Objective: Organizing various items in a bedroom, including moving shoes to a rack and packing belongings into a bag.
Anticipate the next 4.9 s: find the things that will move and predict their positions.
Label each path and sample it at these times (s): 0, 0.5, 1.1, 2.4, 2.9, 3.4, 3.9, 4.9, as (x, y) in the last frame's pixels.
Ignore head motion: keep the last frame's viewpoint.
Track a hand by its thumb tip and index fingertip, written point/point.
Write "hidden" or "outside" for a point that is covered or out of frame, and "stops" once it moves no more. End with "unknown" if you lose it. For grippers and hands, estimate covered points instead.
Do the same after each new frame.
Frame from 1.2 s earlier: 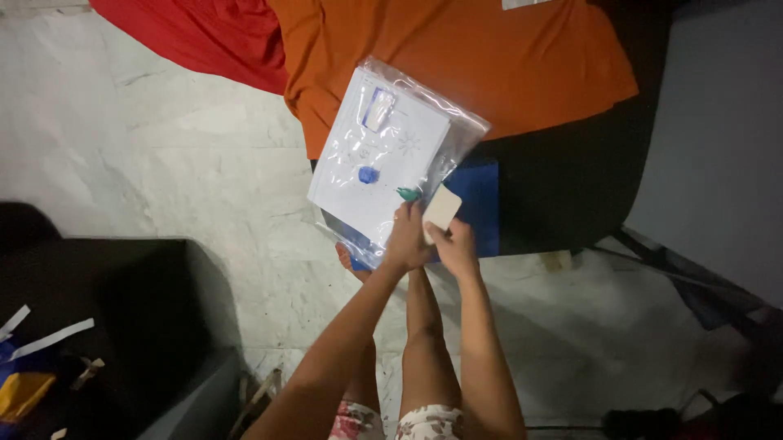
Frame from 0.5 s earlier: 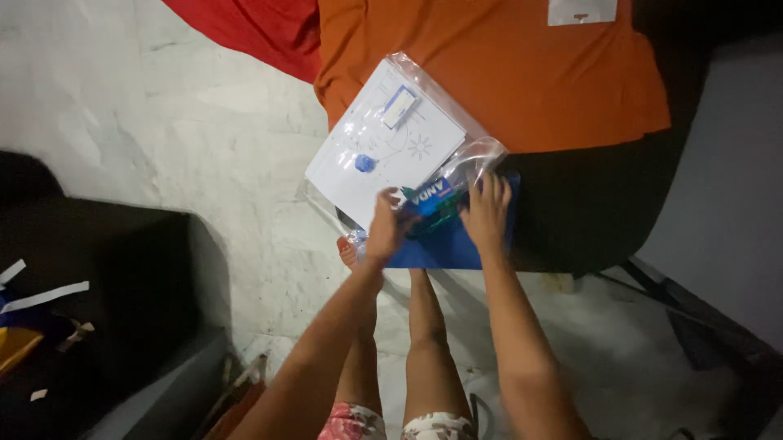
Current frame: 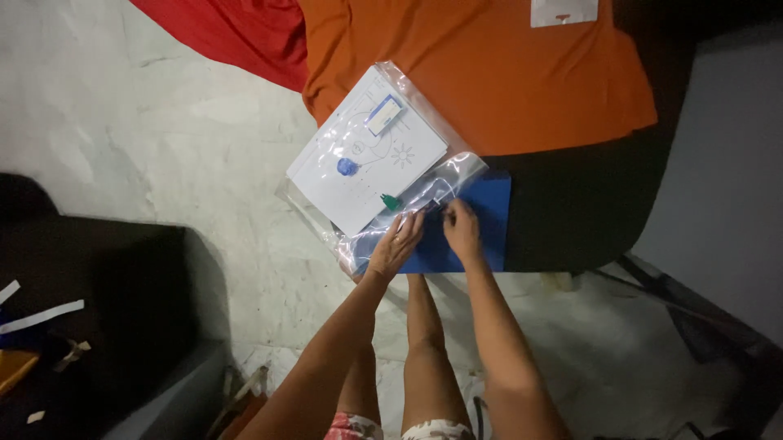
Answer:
clear plastic document envelope with green handle: (377, 165) (365, 168) (235, 186) outside outside outside outside hidden
blue folder: (440, 230) (440, 233) (399, 240) outside outside outside outside hidden
left hand: (413, 237)/(421, 219) (397, 243)/(398, 237) (225, 236)/(211, 210) outside outside outside outside outside
right hand: (447, 213)/(451, 202) (460, 188)/(483, 165) (462, 252)/(459, 238) outside outside outside outside outside

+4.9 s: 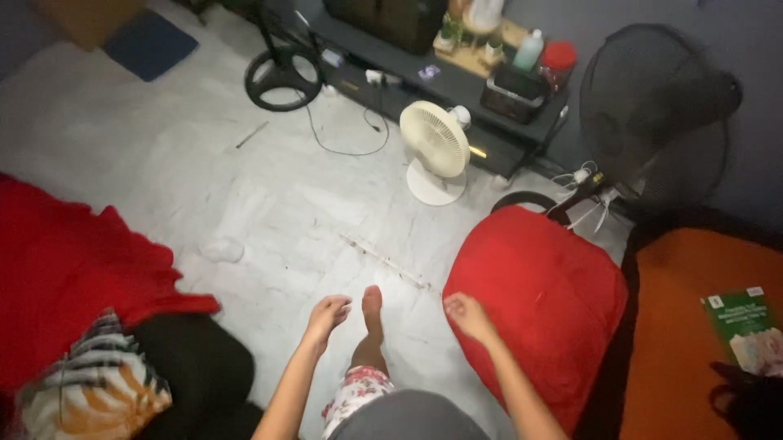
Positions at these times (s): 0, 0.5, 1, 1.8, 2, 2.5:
left hand: (343, 310)/(348, 312) (395, 176)/(395, 177) (418, 124)/(418, 125) (422, 109)/(425, 109) (419, 115)/(421, 119) (449, 168)/(451, 169)
right hand: (448, 316)/(446, 310) (446, 191)/(449, 188) (479, 104)/(481, 105) (468, 115)/(467, 113) (453, 166)/(456, 165) (459, 273)/(466, 284)

